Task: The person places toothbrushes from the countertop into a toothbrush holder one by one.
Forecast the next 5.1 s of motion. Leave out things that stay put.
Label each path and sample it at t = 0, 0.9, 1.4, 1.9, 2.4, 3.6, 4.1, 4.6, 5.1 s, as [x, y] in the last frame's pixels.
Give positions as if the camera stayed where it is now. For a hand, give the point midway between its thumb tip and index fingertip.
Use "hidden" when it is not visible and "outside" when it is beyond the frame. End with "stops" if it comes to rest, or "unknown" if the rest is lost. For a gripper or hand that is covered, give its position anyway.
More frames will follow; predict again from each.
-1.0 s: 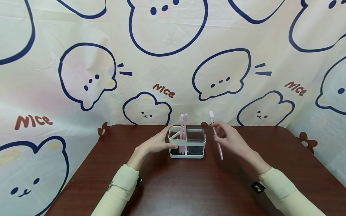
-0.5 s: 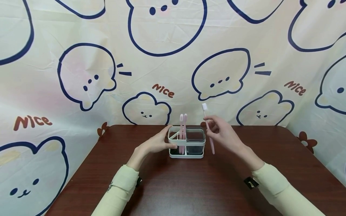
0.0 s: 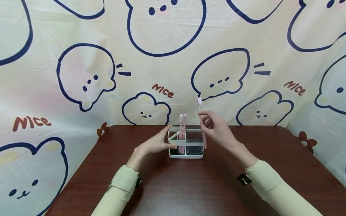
pink toothbrush: [203, 124] [193, 116] [188, 114] [186, 119] [185, 127] [183, 136] stops
right hand: [196, 120] [187, 114] [182, 112] [179, 115] [177, 122] [176, 134] [176, 134] [178, 132] [183, 133]

